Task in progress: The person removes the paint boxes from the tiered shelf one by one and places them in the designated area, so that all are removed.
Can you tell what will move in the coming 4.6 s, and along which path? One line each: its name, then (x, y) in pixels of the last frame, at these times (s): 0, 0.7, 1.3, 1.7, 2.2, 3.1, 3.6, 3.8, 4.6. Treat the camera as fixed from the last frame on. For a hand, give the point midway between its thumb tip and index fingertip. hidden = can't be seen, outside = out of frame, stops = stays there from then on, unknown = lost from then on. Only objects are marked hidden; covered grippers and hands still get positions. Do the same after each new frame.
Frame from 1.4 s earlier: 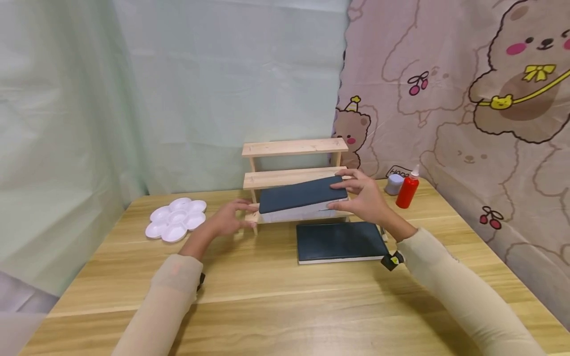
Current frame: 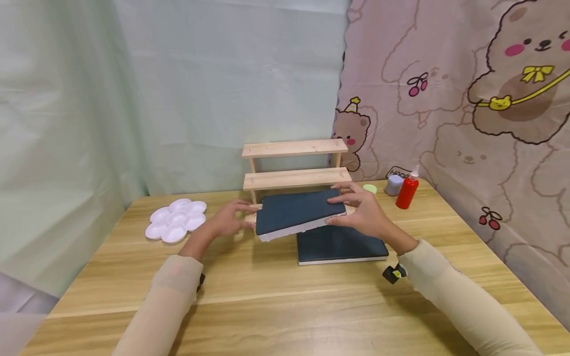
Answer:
paint box with dark blue lid: (300, 216) (296, 226) (293, 237) (292, 240) (290, 244) (285, 251) (282, 254) (279, 255) (270, 263)
right hand: (319, 212) (315, 220) (311, 229) (308, 235) (305, 240) (299, 247) (297, 252) (295, 254) (289, 265)

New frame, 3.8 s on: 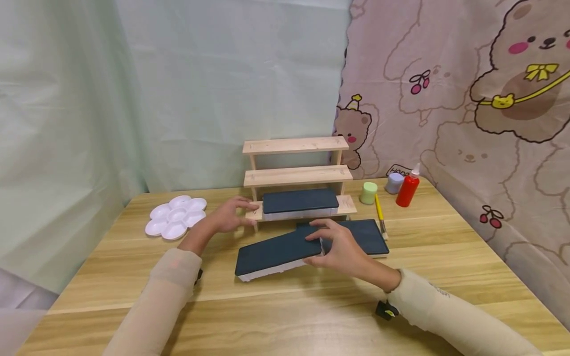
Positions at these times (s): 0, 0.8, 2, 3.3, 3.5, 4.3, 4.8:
paint box with dark blue lid: (279, 253) (271, 261) (265, 276) (263, 282) stops
right hand: (295, 252) (289, 262) (287, 279) (287, 285) (287, 285) (288, 286) (288, 277)

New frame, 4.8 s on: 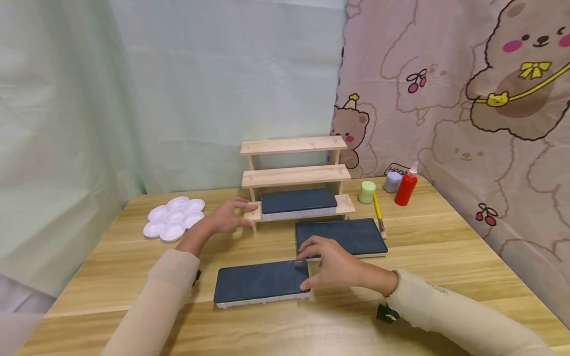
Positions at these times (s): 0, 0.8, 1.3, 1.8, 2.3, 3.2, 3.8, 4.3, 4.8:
right hand: (288, 276) (295, 242) (300, 225) (301, 217) (307, 209) stops

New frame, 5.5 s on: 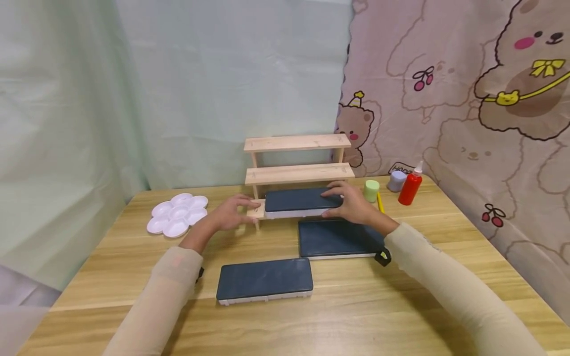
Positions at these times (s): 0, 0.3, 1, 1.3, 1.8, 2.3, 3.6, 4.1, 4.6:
paint box with dark blue lid: (304, 202) (306, 203) (309, 210) (311, 212) (316, 216) (321, 220) (340, 232) (346, 238) (351, 242)
right hand: (312, 206) (315, 208) (320, 214) (323, 216) (326, 219) (332, 223) (352, 236) (358, 241) (364, 246)

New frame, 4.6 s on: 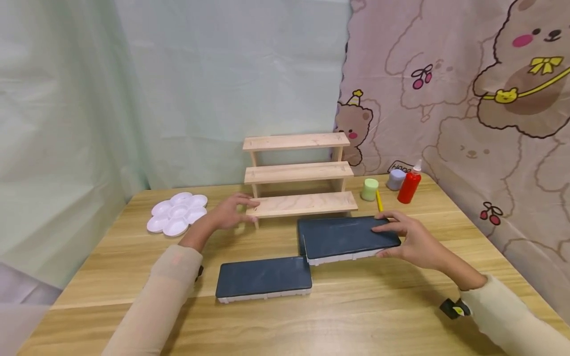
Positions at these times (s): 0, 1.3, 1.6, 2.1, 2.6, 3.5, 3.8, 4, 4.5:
paint box with dark blue lid: (351, 241) (364, 259) (365, 263) (363, 268) (360, 269) stops
right hand: (364, 245) (378, 262) (377, 266) (375, 269) (372, 270) (371, 272) stops

